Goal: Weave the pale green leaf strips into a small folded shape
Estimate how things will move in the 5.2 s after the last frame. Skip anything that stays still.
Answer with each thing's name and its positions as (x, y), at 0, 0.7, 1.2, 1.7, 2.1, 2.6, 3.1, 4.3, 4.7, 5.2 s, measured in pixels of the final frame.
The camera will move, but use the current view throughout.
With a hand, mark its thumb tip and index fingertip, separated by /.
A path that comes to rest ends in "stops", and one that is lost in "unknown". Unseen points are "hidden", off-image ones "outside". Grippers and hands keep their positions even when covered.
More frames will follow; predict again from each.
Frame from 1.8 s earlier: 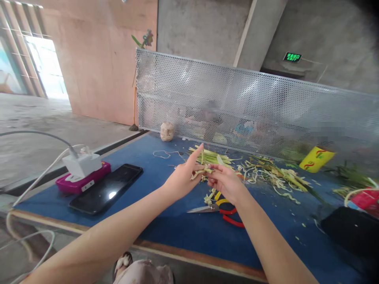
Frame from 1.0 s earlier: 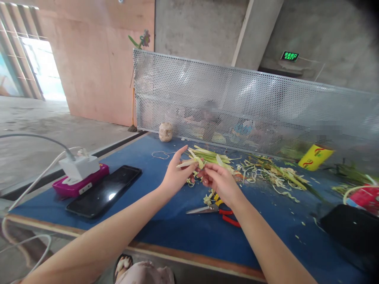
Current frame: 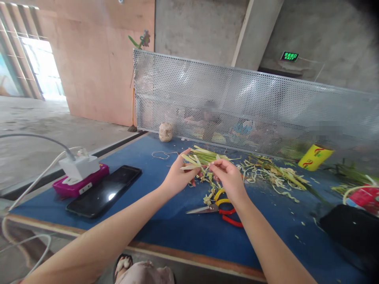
pale green woven leaf strips: (202, 166) (199, 175) (202, 178) (202, 176) (203, 173) (202, 171) (203, 168) (201, 170) (199, 167) (196, 164)
left hand: (204, 168)/(190, 150) (208, 183)/(202, 161) (204, 180)/(196, 158) (202, 178)/(196, 157) (204, 175)/(197, 154) (205, 174)/(196, 153) (204, 171)/(196, 151) (203, 171)/(195, 155) (201, 169)/(193, 156) (199, 168)/(199, 167)
right hand: (208, 164)/(210, 168) (202, 177)/(199, 176) (206, 179)/(204, 180) (206, 179)/(206, 183) (208, 177)/(205, 170) (207, 175)/(200, 166) (205, 171)/(211, 157) (203, 173)/(206, 174) (204, 172)/(201, 165) (204, 175)/(194, 166)

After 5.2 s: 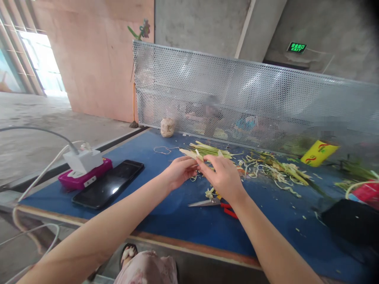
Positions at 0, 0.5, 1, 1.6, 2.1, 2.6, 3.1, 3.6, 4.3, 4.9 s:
pale green woven leaf strips: (198, 159) (199, 160) (201, 158) (202, 159) (205, 161) (202, 164) (203, 163) (206, 168) (202, 166) (207, 164)
left hand: (201, 162)/(201, 161) (198, 159)/(201, 157) (201, 156)/(199, 148) (203, 157)/(200, 149) (204, 160)/(200, 148) (206, 162)/(185, 142) (204, 158)/(182, 141) (210, 169)/(200, 144) (205, 166)/(197, 139) (205, 162)/(193, 135)
right hand: (206, 169)/(196, 160) (207, 169)/(209, 168) (202, 165)/(203, 177) (202, 167)/(206, 178) (206, 169)/(210, 180) (203, 173)/(208, 183) (206, 163)/(206, 174) (215, 159)/(217, 174) (203, 164)/(201, 166) (205, 164)/(199, 161)

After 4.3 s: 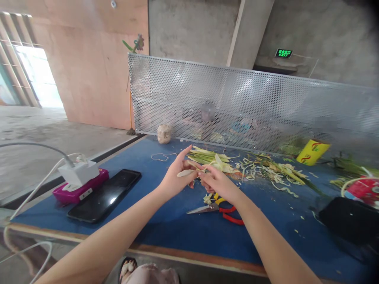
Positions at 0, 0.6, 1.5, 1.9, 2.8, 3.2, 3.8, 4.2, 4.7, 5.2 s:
left hand: (202, 172)/(193, 146) (201, 168)/(188, 142) (206, 179)/(192, 153) (205, 177)/(186, 147) (205, 176)/(189, 142) (203, 171)/(192, 144) (203, 174)/(192, 145) (203, 174)/(192, 147) (201, 169)/(188, 148) (202, 174)/(186, 144)
right hand: (200, 170)/(198, 172) (202, 170)/(195, 167) (205, 166)/(206, 169) (206, 165)/(203, 167) (201, 171)/(202, 159) (206, 169)/(204, 156) (206, 172)/(202, 163) (210, 173)/(204, 153) (204, 177)/(198, 163) (204, 170)/(200, 163)

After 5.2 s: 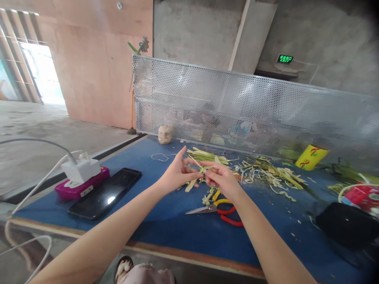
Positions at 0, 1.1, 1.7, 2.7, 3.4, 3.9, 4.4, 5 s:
pale green woven leaf strips: (203, 170) (204, 172) (203, 170) (203, 171) (201, 175) (201, 179) (200, 174) (197, 174)
left hand: (202, 175)/(186, 145) (201, 176)/(192, 151) (208, 178)/(197, 164) (208, 186)/(195, 159) (205, 178)/(191, 151) (204, 182)/(196, 152) (205, 178)/(200, 154) (199, 167)/(192, 152)
right hand: (204, 171)/(199, 164) (206, 167)/(206, 167) (203, 168)/(205, 164) (204, 168)/(203, 164) (201, 171)/(202, 175) (202, 171)/(206, 182) (208, 167)/(213, 181) (206, 167)/(203, 176)

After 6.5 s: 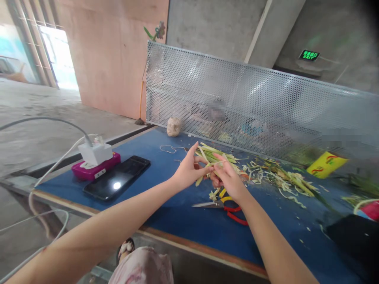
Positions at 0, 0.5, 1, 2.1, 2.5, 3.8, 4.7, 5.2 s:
pale green woven leaf strips: (209, 167) (208, 165) (210, 164) (213, 170) (212, 172) (212, 173) (217, 167) (219, 166)
left hand: (213, 168)/(199, 143) (213, 165)/(200, 139) (212, 167)/(200, 139) (213, 177)/(202, 149) (216, 182)/(207, 160) (216, 183)/(209, 161) (219, 186)/(214, 160) (219, 182)/(214, 158)
right hand: (213, 165)/(212, 155) (217, 166)/(215, 151) (219, 168)/(213, 157) (212, 167)/(213, 168) (214, 167)/(215, 168) (213, 169)/(214, 171) (217, 163)/(218, 159) (218, 162)/(216, 157)

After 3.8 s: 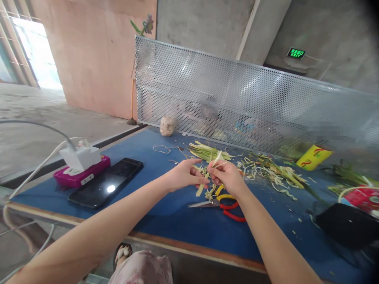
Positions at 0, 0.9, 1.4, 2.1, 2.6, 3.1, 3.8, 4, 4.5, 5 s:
pale green woven leaf strips: (208, 172) (213, 166) (214, 165) (206, 174) (205, 167) (202, 164) (206, 163) (206, 165) (202, 164) (198, 166)
left hand: (212, 182)/(205, 160) (215, 186)/(209, 159) (215, 182)/(209, 157) (208, 168)/(200, 139) (209, 170)/(199, 147) (202, 163)/(192, 148) (205, 164)/(194, 147) (206, 165)/(194, 146) (205, 167)/(192, 147) (201, 165)/(187, 150)
right hand: (208, 168)/(209, 170) (212, 162)/(213, 158) (213, 161)/(211, 156) (206, 176)/(205, 164) (208, 172)/(209, 151) (207, 177)/(198, 173) (209, 163)/(209, 164) (208, 165)/(209, 166) (203, 167)/(213, 160) (201, 176)/(196, 179)

